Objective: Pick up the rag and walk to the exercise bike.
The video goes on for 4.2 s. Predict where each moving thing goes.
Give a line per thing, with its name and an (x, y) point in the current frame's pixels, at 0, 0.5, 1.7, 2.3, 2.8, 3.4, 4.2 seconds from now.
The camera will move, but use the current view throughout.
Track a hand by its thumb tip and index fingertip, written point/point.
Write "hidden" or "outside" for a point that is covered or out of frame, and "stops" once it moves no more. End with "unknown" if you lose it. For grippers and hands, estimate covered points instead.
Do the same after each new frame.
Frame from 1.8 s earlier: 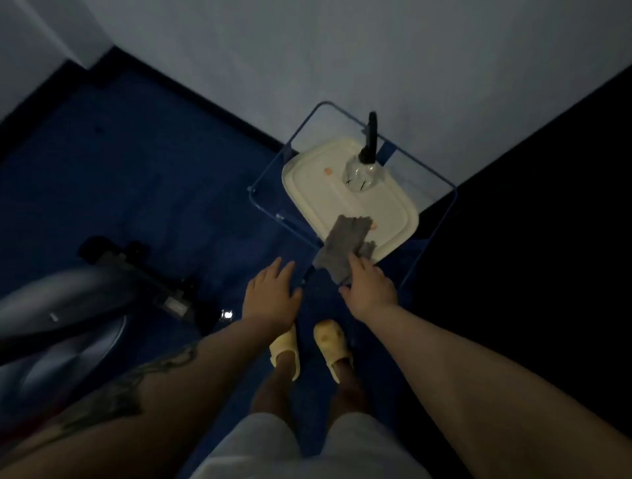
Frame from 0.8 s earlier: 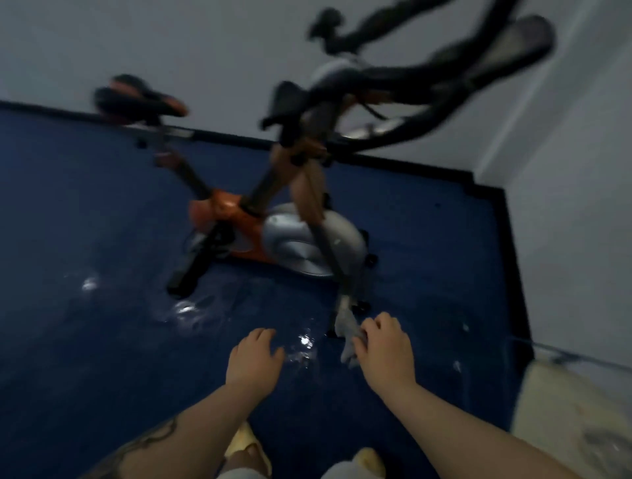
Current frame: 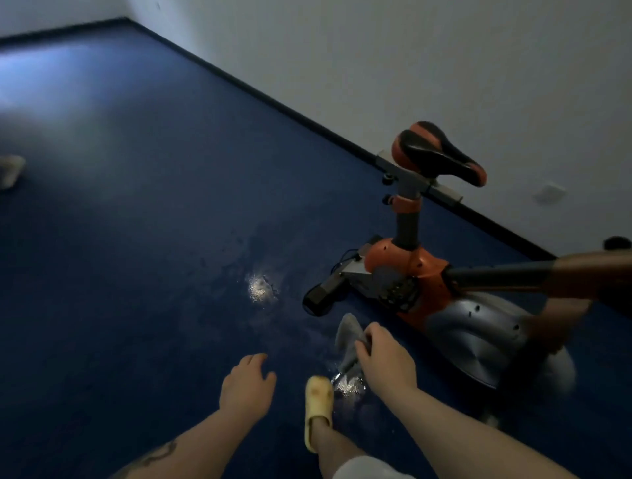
gray cleaning rag: (350, 341) (306, 212) (355, 121) (410, 107) (473, 123) (587, 125) outside
left hand: (271, 368)/(263, 349) (251, 231)/(248, 224) (326, 107)/(329, 110) (401, 95)/(406, 100) (476, 109)/(482, 116) (605, 123)/(614, 133) outside
right hand: (358, 339)/(366, 346) (311, 213)/(318, 215) (358, 119)/(359, 124) (413, 107)/(411, 109) (477, 123)/(472, 124) (592, 124)/(582, 124) outside

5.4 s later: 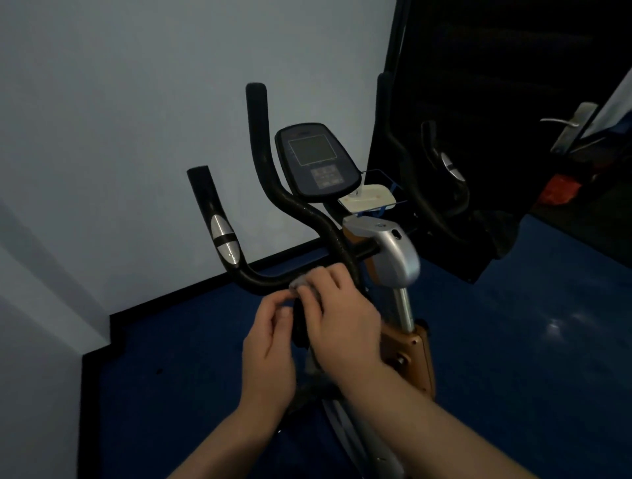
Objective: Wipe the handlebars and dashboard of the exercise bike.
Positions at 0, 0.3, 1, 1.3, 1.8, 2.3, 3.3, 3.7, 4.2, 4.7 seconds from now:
gray cleaning rag: (303, 285) (325, 295) (353, 310) (360, 309) (358, 338) (313, 282) (345, 248) (343, 248) (356, 260) (353, 253)
left hand: (286, 306)/(304, 293) (294, 290)/(311, 288) (301, 289)/(322, 289) (300, 290)/(322, 288) (298, 289)/(322, 289) (281, 276)/(314, 287) (326, 258)/(330, 247) (315, 259)/(323, 248) stops
right hand: (304, 285)/(305, 288) (323, 304)/(323, 303) (350, 314)/(351, 301) (372, 288)/(364, 289) (384, 309)/(372, 314) (304, 282)/(303, 276) (338, 257)/(338, 253) (334, 249)/(332, 244) (342, 269)/(345, 258) (341, 257)/(348, 256)

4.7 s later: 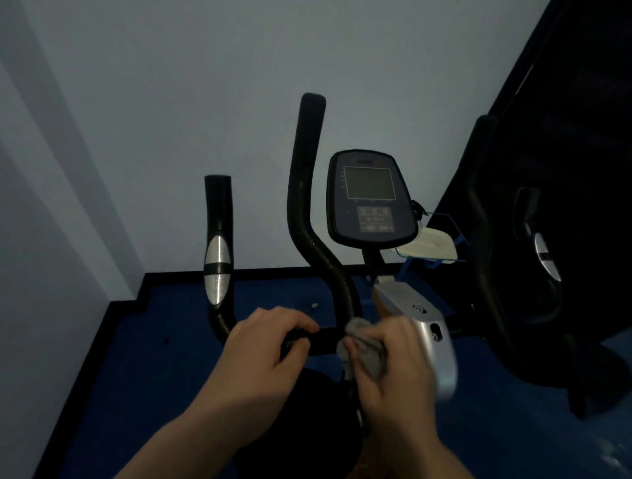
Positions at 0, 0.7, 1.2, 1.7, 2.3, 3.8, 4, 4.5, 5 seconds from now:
gray cleaning rag: (362, 347) (333, 267) (330, 266) (306, 250) (311, 245) (286, 238) (325, 266) (336, 259) (323, 128)
left hand: (310, 334)/(327, 326) (305, 329)/(321, 323) (248, 229)/(265, 213) (250, 175)/(260, 180) (252, 177)/(261, 188) (252, 181)/(260, 191) (251, 178)/(260, 189) (251, 179)/(261, 190) (249, 183)/(261, 195)
right hand: (345, 345)/(355, 349) (321, 251)/(335, 250) (315, 260)/(328, 258) (284, 251)/(303, 253) (300, 229)/(313, 229) (284, 195)/(297, 196) (315, 255)/(329, 253) (329, 213)/(338, 220) (331, 86)/(331, 93)

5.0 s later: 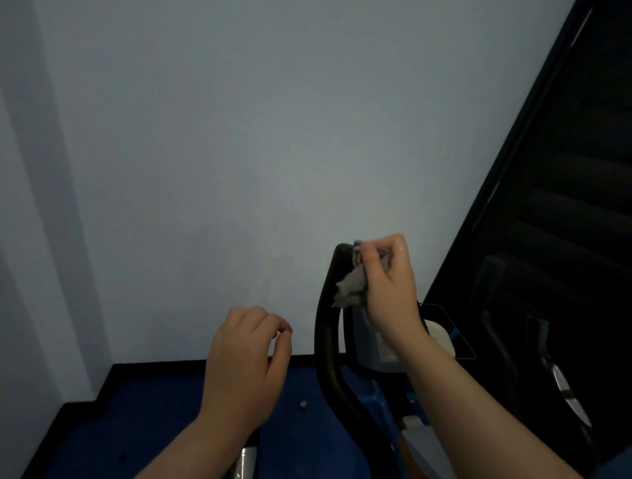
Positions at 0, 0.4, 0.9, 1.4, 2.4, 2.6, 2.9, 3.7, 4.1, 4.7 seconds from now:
gray cleaning rag: (357, 278) (344, 311) (321, 300) (319, 346) (422, 476) outside outside outside outside outside
left hand: (282, 331)/(290, 339) (283, 331)/(288, 341) (281, 330)/(285, 339) (278, 326)/(281, 339) (397, 477)/(398, 431) outside/(398, 434) outside/(398, 434) outside/(395, 434) outside/(397, 434) (349, 474)/(375, 454)
right hand: (364, 241)/(365, 248) (367, 268)/(361, 281) (318, 263)/(321, 263) (295, 324)/(300, 324) (424, 434)/(425, 442) outside (417, 471)/outside outside outside outside

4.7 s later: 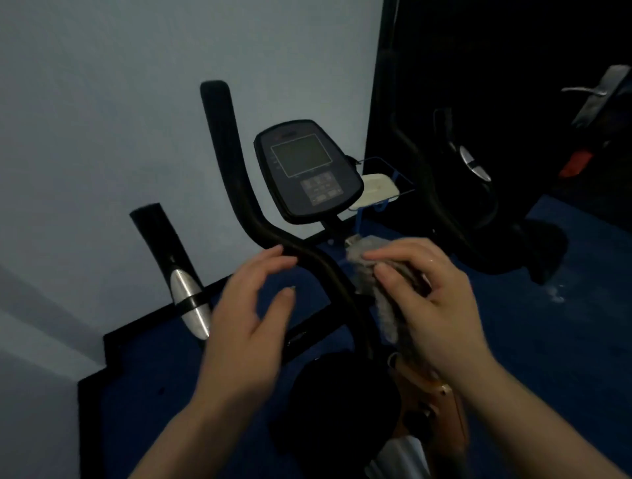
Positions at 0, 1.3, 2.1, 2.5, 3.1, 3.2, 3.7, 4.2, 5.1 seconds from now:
gray cleaning rag: (378, 281) (237, 398) (230, 367) (186, 338) (175, 254) (167, 228) (147, 256) (206, 320) (278, 329)
left hand: (290, 283)/(304, 258) (204, 289)/(228, 290) (171, 288)/(195, 280) (142, 239)/(171, 206) (86, 221)/(142, 191) (76, 212)/(140, 183) (84, 228)/(137, 186) (144, 262)/(186, 233) (195, 269)/(199, 279)
right hand: (377, 263)/(362, 260) (246, 352)/(243, 346) (232, 353)/(244, 340) (206, 322)/(217, 311) (178, 249)/(196, 234) (172, 231)/(187, 199) (145, 252)/(176, 229) (206, 327)/(229, 303) (271, 312)/(333, 323)

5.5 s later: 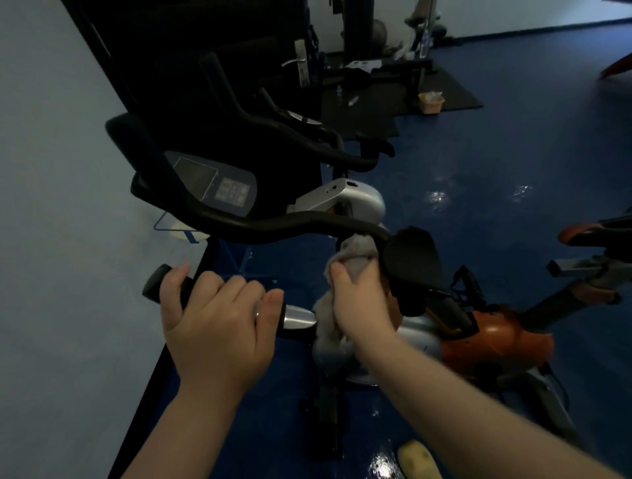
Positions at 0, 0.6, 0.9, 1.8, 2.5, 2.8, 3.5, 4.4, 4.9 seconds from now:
gray cleaning rag: (337, 296) (295, 315) (284, 323) (166, 317) (256, 325) (281, 312) (323, 301) (333, 331) (467, 461)
left hand: (263, 279)/(247, 306) (252, 276)/(246, 305) (233, 286)/(243, 273) (118, 339)/(116, 289) (165, 276)/(193, 238) (236, 269)/(237, 279) (247, 273)/(221, 303) (244, 272)/(235, 303) (455, 447)/(438, 386)
right hand: (337, 259)/(359, 248) (290, 311)/(283, 289) (286, 312)/(290, 306) (129, 306)/(115, 294) (241, 293)/(243, 286) (287, 315)/(294, 319) (317, 294)/(348, 251) (347, 299)/(341, 307) (463, 440)/(453, 417)

